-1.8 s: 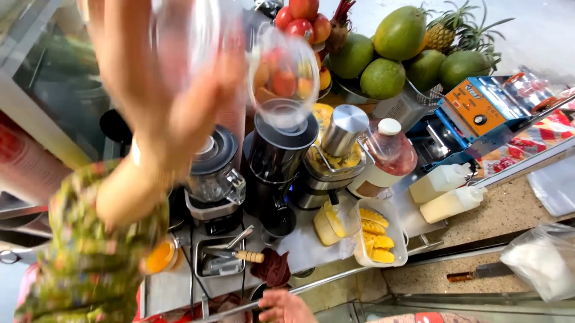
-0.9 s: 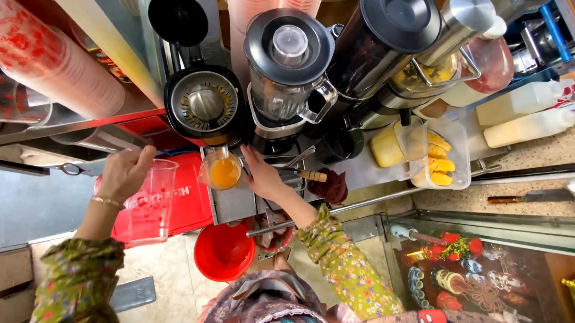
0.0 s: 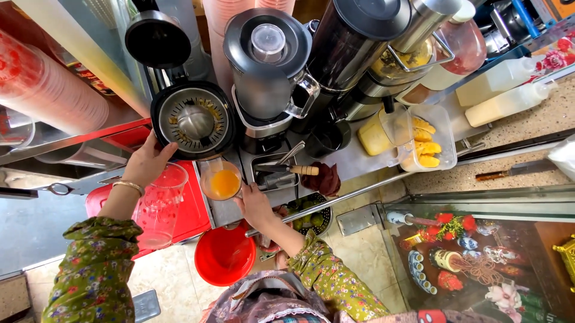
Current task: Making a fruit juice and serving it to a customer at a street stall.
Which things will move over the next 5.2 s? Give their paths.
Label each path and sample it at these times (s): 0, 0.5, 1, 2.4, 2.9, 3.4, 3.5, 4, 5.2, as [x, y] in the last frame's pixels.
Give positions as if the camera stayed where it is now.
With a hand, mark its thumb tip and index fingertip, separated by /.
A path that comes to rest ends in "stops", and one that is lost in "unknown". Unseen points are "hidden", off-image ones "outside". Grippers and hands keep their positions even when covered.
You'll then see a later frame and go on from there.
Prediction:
clear plastic serving cup: [162, 205] [168, 226] [170, 226] [159, 184] [172, 225] [181, 221] [190, 218] [225, 217] [196, 221]
black electric citrus juicer: [194, 122] [198, 141] [199, 140] [188, 106] [195, 109] stops
small clear measuring cup: [221, 180] [223, 189] [223, 190] [213, 167] [215, 169] [206, 190] [208, 201] [256, 202] [213, 173]
left hand: [175, 146]/[161, 128] [181, 168]/[157, 141] [182, 168]/[159, 141] [169, 127]/[164, 123] [179, 223]/[165, 221] [190, 235]/[155, 202] [199, 232]/[164, 198] [241, 227]/[207, 192] [209, 235]/[170, 206]
right hand: [236, 199]/[244, 188] [239, 208]/[245, 196] [239, 207]/[245, 196] [237, 179]/[240, 163] [242, 188]/[243, 166] [231, 197]/[234, 186] [229, 207]/[232, 194] [229, 226]/[231, 217] [253, 195]/[261, 167]

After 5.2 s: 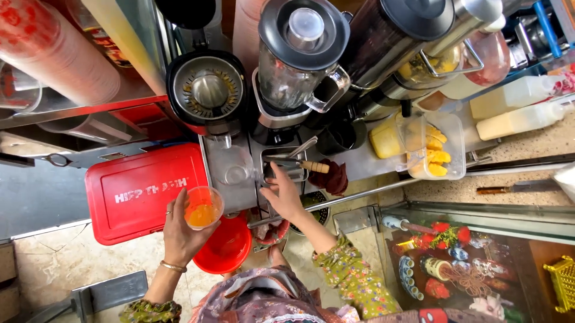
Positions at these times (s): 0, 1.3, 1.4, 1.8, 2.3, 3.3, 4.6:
clear plastic serving cup: [203, 209] [179, 243] [178, 244] [164, 265] outside [102, 272] [113, 267]
dark maroon cloth: [330, 177] [313, 208] [269, 202] [242, 184] [246, 196] stops
red cooler lid: [148, 192] [148, 192] [148, 192] [148, 192] [162, 192] [119, 131] [119, 131]
left hand: [215, 224]/[179, 191] [194, 249]/[155, 220] [192, 254]/[154, 225] [179, 276]/[142, 244] outside [118, 281]/[89, 262] [128, 275]/[102, 257]
right hand: [261, 189]/[272, 162] [305, 205]/[312, 199] [268, 210]/[273, 201] [229, 211]/[230, 196] [204, 218]/[202, 219] [216, 173]/[225, 165] [209, 185]/[217, 184]

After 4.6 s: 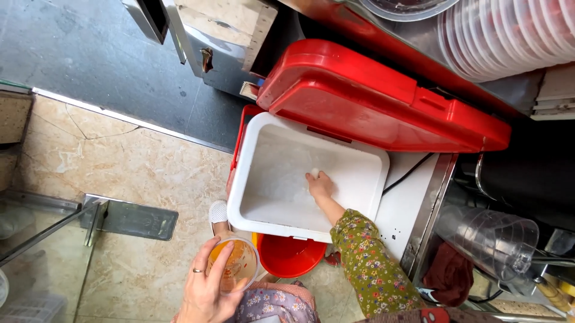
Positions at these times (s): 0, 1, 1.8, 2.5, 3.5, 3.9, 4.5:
clear plastic serving cup: [232, 262] [231, 266] [291, 197] [222, 245] [198, 257] [240, 255] [308, 222]
white plastic ice scoop: [314, 176] [265, 184] [332, 189] [331, 177] [259, 182] [303, 180] [351, 195]
left hand: [243, 280]/[228, 242] [248, 284]/[223, 242] [307, 218]/[319, 179] [240, 264]/[194, 232] [217, 273]/[171, 232] [251, 273]/[220, 227] [312, 241]/[307, 190]
right hand: [310, 172]/[318, 176] [275, 164]/[269, 165] [368, 189]/[356, 184] [322, 178]/[326, 176] [265, 163]/[258, 167] [321, 163]/[309, 167] [383, 220]/[377, 204]

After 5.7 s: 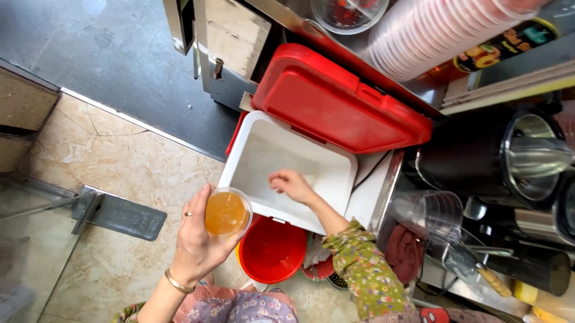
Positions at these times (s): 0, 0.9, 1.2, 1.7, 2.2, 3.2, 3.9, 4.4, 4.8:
clear plastic serving cup: [226, 213] [213, 208] [215, 209] [262, 250] [278, 314] [506, 312] [501, 301] stops
red cooler lid: [340, 100] [340, 100] [340, 100] [339, 107] [285, 176] stops
clear rectangular juice pitcher: hidden hidden hidden hidden hidden [537, 293] [537, 293] [533, 294] outside
left hand: [244, 230]/[207, 185] [226, 224]/[198, 183] [228, 221]/[202, 184] [275, 260]/[248, 224] [272, 310]/[268, 286] outside/[521, 297] outside outside outside
right hand: [279, 176]/[277, 172] [237, 196]/[238, 198] [256, 197]/[253, 194] [341, 158]/[368, 130] [313, 284]/[320, 263] outside/[484, 320] [517, 312]/[528, 310] [527, 314]/[516, 315] outside

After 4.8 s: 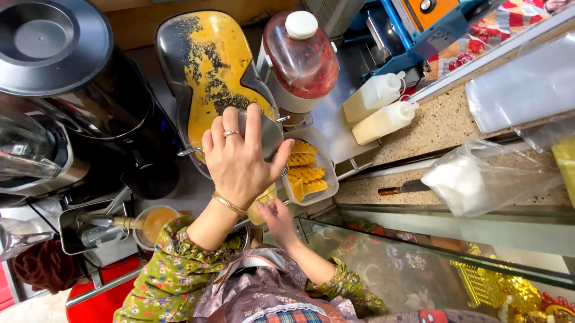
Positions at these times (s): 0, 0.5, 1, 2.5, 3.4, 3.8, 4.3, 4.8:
clear plastic serving cup: [159, 227] [159, 227] [159, 227] [159, 227] [159, 227] [159, 227] [171, 227] [194, 218]
stainless steel centrifugal juicer: [225, 103] [225, 108] [225, 112] [219, 74] [214, 81] stops
clear rectangular juice pitcher: [261, 205] [260, 221] [259, 221] [248, 171] [243, 166] [243, 166] [243, 166] [256, 187]
right hand: [261, 205]/[263, 210] [261, 207]/[265, 214] [260, 208]/[264, 212] [255, 197]/[258, 201] [244, 153]/[250, 146] [249, 157]/[251, 152] [256, 191]/[257, 190] [281, 198]/[283, 200]

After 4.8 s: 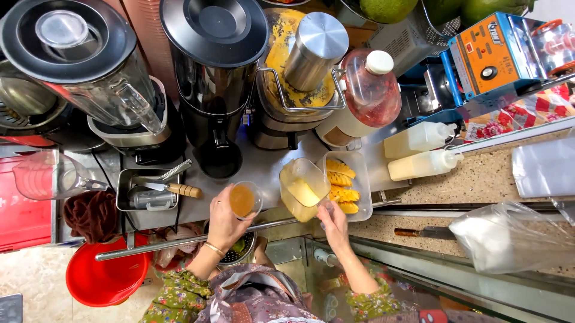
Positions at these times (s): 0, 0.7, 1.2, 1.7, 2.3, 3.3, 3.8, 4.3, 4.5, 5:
clear plastic serving cup: [243, 200] [235, 207] [233, 209] [239, 201] [238, 199] [232, 199] [227, 200] [224, 202] [230, 200] [230, 200]
clear rectangular juice pitcher: [304, 188] [284, 204] [285, 199] [281, 196] [276, 195] [262, 195] [249, 196] [247, 190] [248, 185] [269, 183]
left hand: [253, 215]/[231, 184] [261, 218]/[241, 187] [263, 219]/[244, 187] [262, 216]/[244, 182] [260, 214]/[242, 180] [249, 214]/[227, 180] [242, 215]/[219, 181] [227, 225]/[203, 192] [214, 234]/[191, 203] [202, 244]/[179, 215]
right hand: [323, 205]/[321, 207] [299, 212]/[316, 205] [301, 203]/[317, 193] [291, 206]/[311, 199] [285, 204]/[305, 196] [266, 204]/[288, 193] [249, 210]/[271, 196] [253, 219]/[270, 204] [255, 226]/[271, 210] [268, 235]/[280, 217]

